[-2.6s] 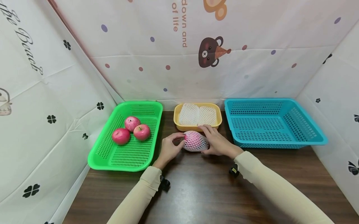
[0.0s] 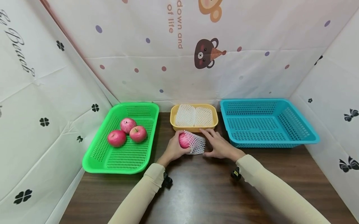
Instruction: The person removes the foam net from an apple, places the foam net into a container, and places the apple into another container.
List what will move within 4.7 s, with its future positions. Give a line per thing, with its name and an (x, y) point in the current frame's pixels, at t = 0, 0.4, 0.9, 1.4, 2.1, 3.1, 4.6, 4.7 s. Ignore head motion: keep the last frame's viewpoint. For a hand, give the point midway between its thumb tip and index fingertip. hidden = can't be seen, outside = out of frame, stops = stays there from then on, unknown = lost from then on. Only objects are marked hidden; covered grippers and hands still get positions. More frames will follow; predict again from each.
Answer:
red apple: (186, 141) (184, 141) (181, 142) (177, 143) (173, 145) stops
white foam net: (195, 143) (194, 144) (193, 143) (189, 144) (187, 145) (189, 144) (202, 108) (203, 107)
left hand: (189, 141) (186, 142) (185, 141) (181, 143) (177, 146) stops
right hand: (202, 143) (198, 143) (195, 142) (192, 142) (192, 143) (196, 140) (211, 109) (212, 106)

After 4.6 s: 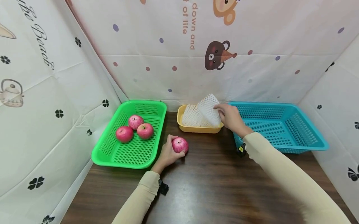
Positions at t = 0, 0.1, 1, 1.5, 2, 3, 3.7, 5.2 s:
right hand: (218, 110) (219, 107) (215, 110) (214, 114) (213, 120) (204, 113) (202, 117) (197, 121)

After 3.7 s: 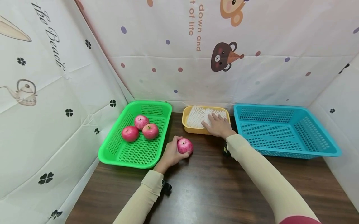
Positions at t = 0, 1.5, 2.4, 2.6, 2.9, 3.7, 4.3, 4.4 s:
red apple: (185, 147) (187, 143) (179, 131) (175, 129) (166, 123) (152, 119) (150, 116) (150, 115)
left hand: (186, 146) (190, 144) (181, 133) (178, 130) (169, 124) (153, 119) (150, 116) (150, 115)
right hand: (207, 119) (203, 122) (197, 128) (195, 129) (191, 130) (179, 133) (167, 135) (166, 136)

